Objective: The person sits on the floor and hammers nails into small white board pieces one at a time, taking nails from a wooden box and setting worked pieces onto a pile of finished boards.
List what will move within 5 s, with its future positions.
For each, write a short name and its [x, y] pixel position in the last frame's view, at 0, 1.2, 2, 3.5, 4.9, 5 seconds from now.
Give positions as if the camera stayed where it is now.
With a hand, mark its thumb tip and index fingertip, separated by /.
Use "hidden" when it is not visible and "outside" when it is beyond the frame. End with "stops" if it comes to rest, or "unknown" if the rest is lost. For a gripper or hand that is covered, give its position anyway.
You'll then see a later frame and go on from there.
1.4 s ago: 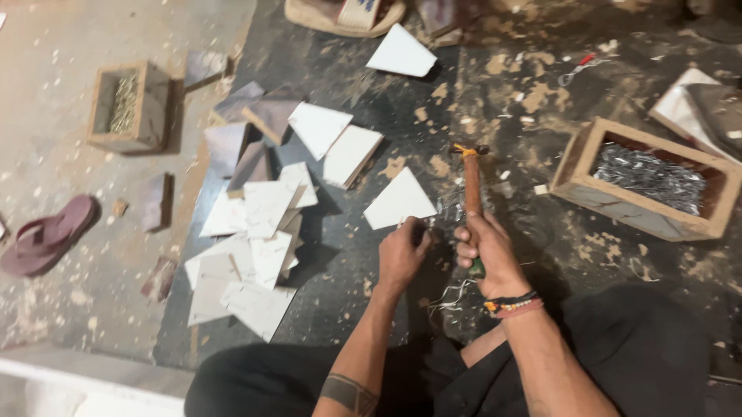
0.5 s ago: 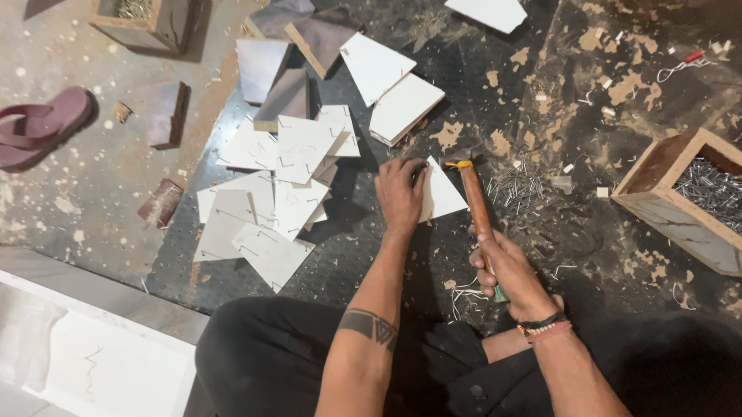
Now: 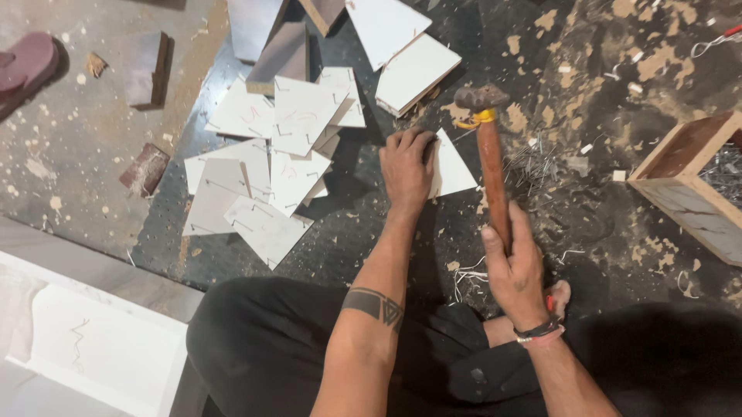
wooden-handled hammer: [494, 180] [586, 170] [606, 166] [533, 191] [488, 203] [488, 205]
white trapezoid board piece: [448, 169] [467, 168] [451, 168] [459, 174] [450, 184] [451, 184]
left hand: [433, 145]/[431, 132] [452, 145]/[452, 133] [506, 166]/[504, 164] [428, 172]/[425, 181] [419, 173]/[414, 169] [419, 174]/[413, 168]
right hand: [485, 230]/[502, 204] [553, 218]/[549, 201] [566, 217]/[565, 197] [509, 232]/[511, 217] [476, 250]/[486, 219] [474, 250]/[486, 219]

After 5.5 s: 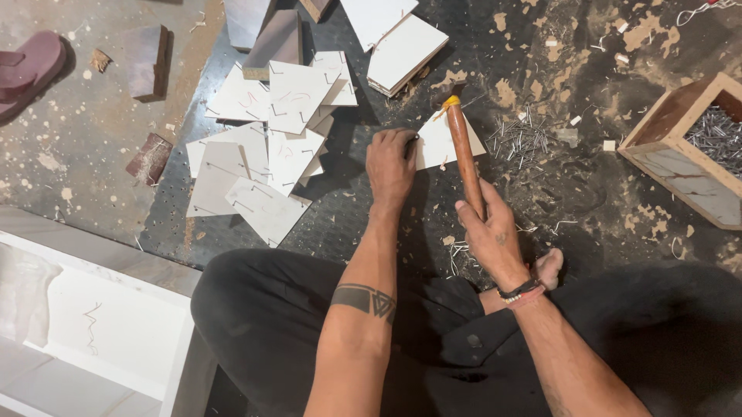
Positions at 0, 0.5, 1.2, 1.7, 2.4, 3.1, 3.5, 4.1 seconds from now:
wooden-handled hammer: [465, 160] [458, 171] [446, 188] [503, 159] [557, 149] [540, 146] [529, 146] [488, 153]
white trapezoid board piece: [441, 141] [439, 144] [448, 142] [449, 131] [435, 108] [435, 108] [436, 98] [429, 96]
left hand: [414, 144]/[414, 133] [413, 146]/[412, 137] [413, 149]/[412, 140] [417, 139]/[414, 129] [480, 161]/[496, 143] [460, 117]/[458, 106] stops
right hand: [460, 206]/[466, 178] [460, 220]/[472, 193] [461, 231]/[472, 206] [491, 205]/[491, 191] [531, 193]/[527, 177] [514, 191]/[511, 176] [505, 188]/[506, 172] [482, 196]/[495, 179]

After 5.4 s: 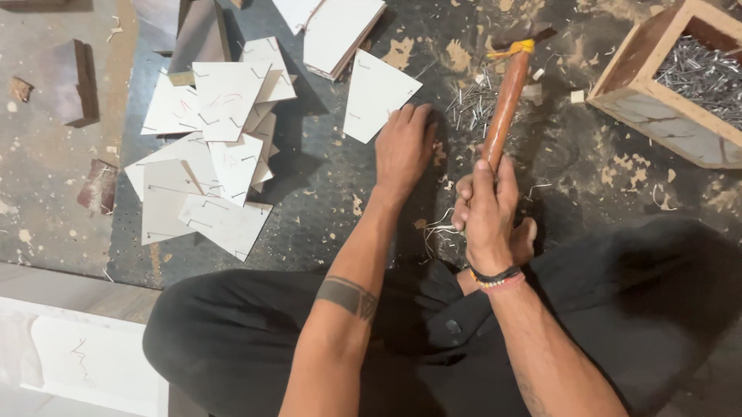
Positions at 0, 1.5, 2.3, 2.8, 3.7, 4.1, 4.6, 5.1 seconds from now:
wooden-handled hammer: [503, 114] [466, 139] [471, 131] [453, 148] [412, 172] [396, 174] [397, 178] [404, 169]
white trapezoid board piece: [377, 95] [377, 95] [395, 85] [385, 101] [365, 96] [366, 97] [368, 100] [371, 101]
left hand: [433, 128]/[428, 112] [382, 118]/[368, 122] [399, 112]/[389, 109] [369, 133]/[371, 123] [366, 137]/[355, 112] [366, 139]/[352, 112] [365, 142]/[350, 115] [367, 140]/[352, 119]
right hand: [483, 164]/[475, 151] [449, 189]/[447, 172] [453, 180]/[450, 170] [440, 197]/[437, 180] [420, 212]/[427, 192] [413, 219]/[423, 200] [412, 224]/[424, 204] [420, 220]/[430, 201]

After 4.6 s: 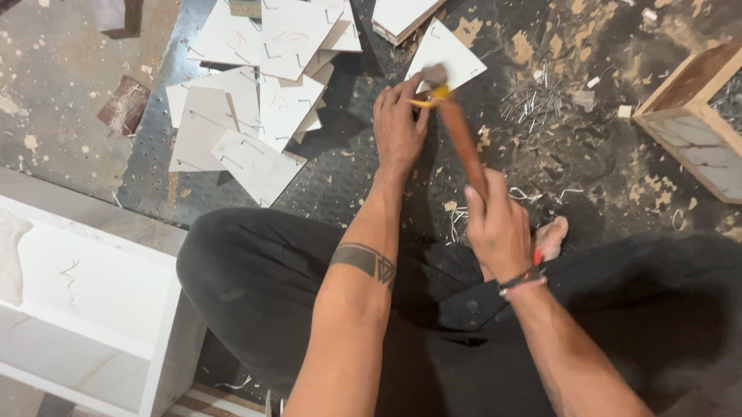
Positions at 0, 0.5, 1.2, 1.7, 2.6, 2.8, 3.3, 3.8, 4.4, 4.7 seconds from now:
wooden-handled hammer: [461, 141] [472, 133] [450, 128] [440, 145] [480, 117] [531, 104] [501, 131] [497, 135] [490, 135] [480, 136]
white trapezoid board piece: [444, 60] [446, 62] [460, 72] [460, 72] [460, 72] [462, 62] [450, 63] [452, 62] [458, 64] [464, 63]
left hand: [424, 106]/[419, 73] [426, 104]/[418, 78] [575, 275]/[589, 235] [551, 203]/[573, 192] [478, 100]/[530, 81] [457, 69]/[455, 40] [427, 61]/[448, 40] [420, 64]/[441, 43] [427, 67]/[442, 46] [429, 65]/[456, 47]
right hand: [469, 189]/[481, 173] [479, 185]/[489, 171] [460, 199]/[476, 179] [462, 192]/[467, 185] [485, 175]/[488, 165] [522, 164]/[514, 163] [504, 185]/[513, 172] [501, 184]/[510, 172] [498, 188]/[507, 171] [496, 193]/[500, 174]

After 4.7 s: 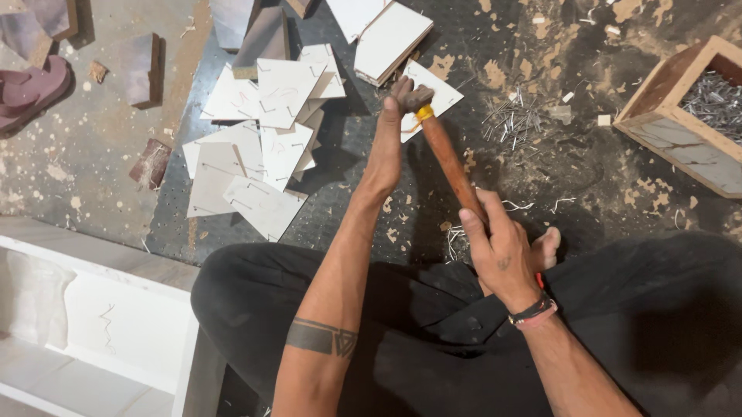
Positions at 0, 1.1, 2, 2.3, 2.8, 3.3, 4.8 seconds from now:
wooden-handled hammer: [448, 160] [469, 164] [530, 158] [534, 153] [534, 132] [545, 130] [550, 134]
white trapezoid board piece: [427, 97] [419, 98] [298, 30] [305, 64] stops
white trapezoid board piece with nails: [356, 14] [356, 14] [356, 14] [356, 14] outside [461, 26] [275, 66]
white trapezoid board piece: [391, 39] [391, 39] [391, 39] [391, 39] [391, 39] [391, 39] [405, 16]
left hand: [385, 105]/[418, 85] [394, 122]/[387, 108] [325, 79]/[317, 75] [324, 86]/[315, 56] outside/[329, 3] [433, 66]/[440, 47] [397, 57]/[375, 25]
right hand: [467, 211]/[473, 193] [481, 203]/[464, 208] [533, 181]/[509, 184] [532, 182]/[509, 185] [531, 166]/[506, 167] [538, 165]/[513, 163] [539, 168]/[518, 165]

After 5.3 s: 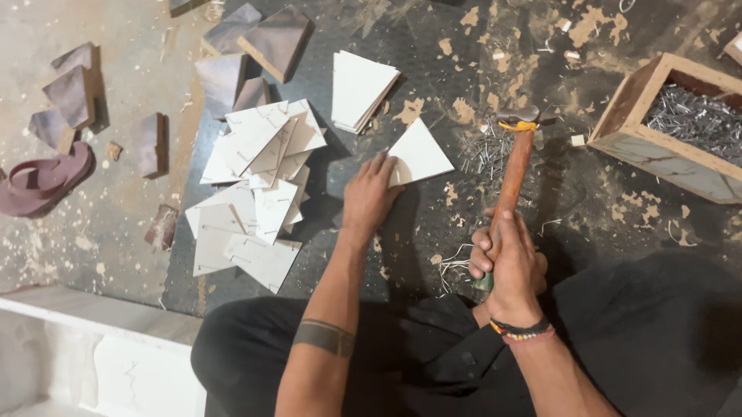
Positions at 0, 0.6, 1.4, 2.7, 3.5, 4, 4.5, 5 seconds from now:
wooden-handled hammer: [512, 183] [520, 180] [478, 178] [436, 160] [482, 159] [492, 161] [500, 160] [501, 162]
left hand: [403, 190]/[394, 158] [456, 155]/[457, 150] [397, 133]/[395, 124] [407, 130]/[402, 124] [397, 145]/[387, 118] [414, 149]/[411, 136] [409, 151]/[401, 129] [396, 135]/[414, 131]
right hand: [507, 216]/[488, 215] [511, 215]/[492, 214] [477, 212]/[463, 213] [439, 199]/[448, 185] [482, 190]/[464, 191] [487, 192]/[471, 193] [492, 193]/[475, 194] [498, 192]/[477, 193]

